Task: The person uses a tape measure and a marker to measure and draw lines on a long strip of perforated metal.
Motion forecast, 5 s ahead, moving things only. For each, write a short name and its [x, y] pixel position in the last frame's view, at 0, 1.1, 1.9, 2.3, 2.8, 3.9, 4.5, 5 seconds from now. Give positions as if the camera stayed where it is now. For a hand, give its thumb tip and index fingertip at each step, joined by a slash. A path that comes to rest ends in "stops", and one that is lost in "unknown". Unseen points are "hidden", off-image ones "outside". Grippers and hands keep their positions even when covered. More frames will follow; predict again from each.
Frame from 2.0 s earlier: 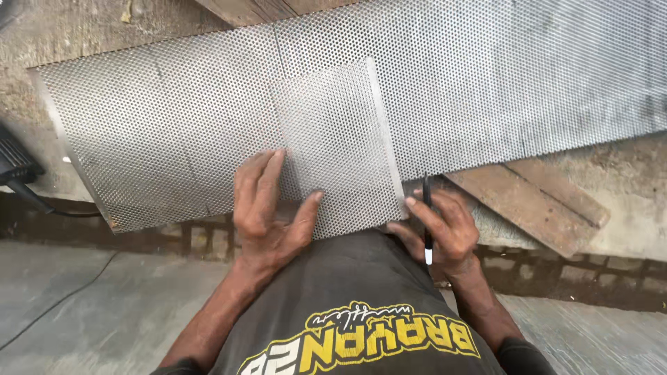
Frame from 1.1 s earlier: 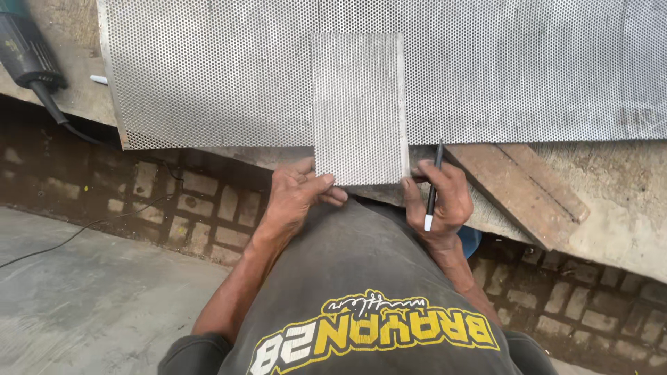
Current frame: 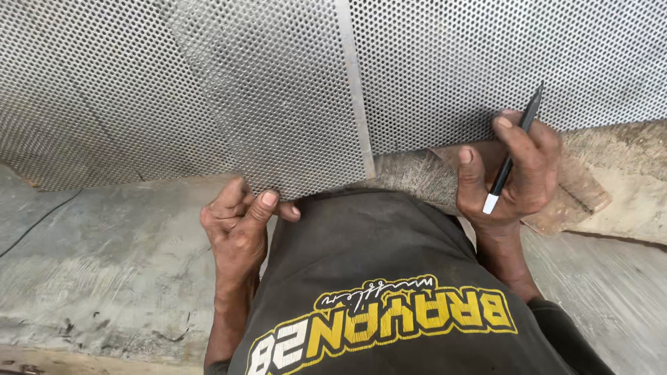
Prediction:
black marker with white end: [514, 149] [454, 136] [456, 133] [456, 133] [460, 139] [464, 134] [464, 135] [470, 138]
small rectangular perforated metal sheet: [279, 89] [309, 67] [313, 61] [311, 62] [312, 44] [326, 44] [321, 44] [317, 47]
left hand: [276, 197]/[245, 213] [296, 169]/[270, 195] [298, 163]/[256, 195] [304, 162]/[265, 193] [364, 119]/outside [399, 101]/outside [398, 104]/outside [396, 108]/outside
right hand: [471, 153]/[504, 130] [395, 162]/[432, 121] [397, 157]/[435, 117] [397, 157]/[435, 116] [398, 162]/[439, 120] [401, 156]/[443, 115] [402, 158]/[442, 119] [404, 166]/[447, 117]

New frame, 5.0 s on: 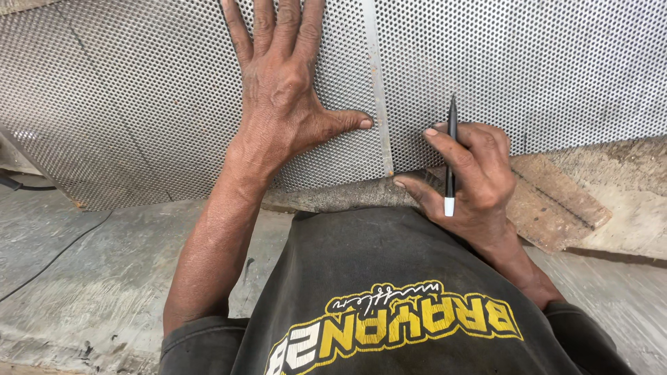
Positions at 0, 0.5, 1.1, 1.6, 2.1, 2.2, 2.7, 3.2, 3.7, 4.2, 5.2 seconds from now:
black marker with white end: [451, 156] [438, 155] [457, 149] outside [409, 4] [408, 12] [431, 140] [471, 184] outside outside [488, 232]
small rectangular perforated metal sheet: [317, 85] [311, 86] [310, 88] [303, 90] [303, 91] [302, 92] [314, 87] [325, 80] [323, 68] [323, 72] [350, 85]
left hand: [385, 133]/outside [381, 138]/outside [378, 138]/outside [378, 143]/outside [377, 146]/outside [376, 147]/outside [376, 138]/outside [389, 127]/outside [389, 134]/outside [387, 137]/outside [417, 130]/outside
right hand: [396, 182]/[430, 138] [387, 182]/[418, 139] [411, 185]/[431, 124] outside [384, 3]/outside [384, 12]/outside [410, 137]/[408, 123] [434, 178]/[433, 158] outside outside [467, 229]/[472, 209]

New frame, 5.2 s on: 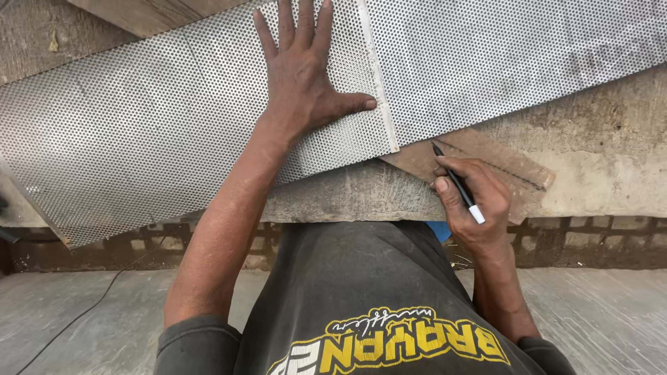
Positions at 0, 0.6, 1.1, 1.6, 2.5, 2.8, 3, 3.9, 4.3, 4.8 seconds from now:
black marker with white end: [459, 183] [466, 185] [467, 155] [450, 143] [446, 174] [446, 175] [449, 177] [474, 33] [439, 25] [440, 36]
small rectangular perforated metal sheet: [327, 75] [330, 92] [340, 82] [339, 76] [335, 104] [333, 103] [338, 111] [343, 92] stops
left hand: [388, 107]/[329, 4] [391, 119]/[325, 22] [396, 94]/[334, 12] [397, 86]/[327, 12] [402, 121]/[321, 32] [402, 121]/[316, 32] [403, 122]/[322, 32] [407, 121]/[349, 9] [407, 118]/[348, 4] [410, 122]/[352, 9]
right hand: [441, 183]/[443, 167] [452, 185]/[453, 169] [435, 167]/[452, 142] [418, 154]/[433, 137] [417, 176]/[429, 164] [417, 176]/[429, 165] [421, 178]/[432, 166] [464, 26]/[452, 10] [421, 19]/[420, 2] [420, 34]/[415, 19]

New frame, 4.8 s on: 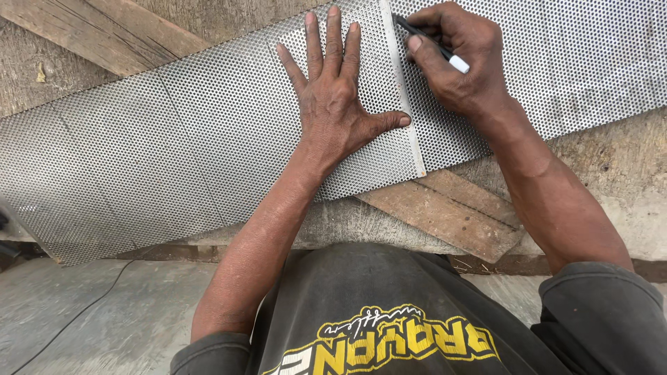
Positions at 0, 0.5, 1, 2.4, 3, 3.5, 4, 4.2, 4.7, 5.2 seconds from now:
black marker with white end: [430, 44] [471, 196] [463, 131] [512, 201] [483, 228] [483, 212] [474, 162] [473, 163] [479, 172] [482, 174]
small rectangular perforated metal sheet: [351, 105] [357, 99] [362, 97] [360, 131] [355, 130] [365, 120] [364, 116] [363, 117] [368, 123] [368, 126]
left hand: [417, 129]/[353, 30] [420, 122]/[359, 18] [428, 122]/[362, 20] [419, 143]/[347, 77] [411, 131]/[336, 66] [417, 117]/[345, 57] [416, 108]/[341, 56] [418, 107]/[343, 56] [430, 117]/[342, 62] [419, 118]/[338, 64]
right hand: [411, 44]/[405, 31] [448, 201]/[437, 182] [441, 132]/[441, 115] [478, 210]/[473, 196] [459, 235]/[462, 220] [458, 218]/[463, 207] [450, 164]/[452, 158] [456, 161]/[450, 160] [472, 173]/[458, 166] [471, 174]/[458, 170]

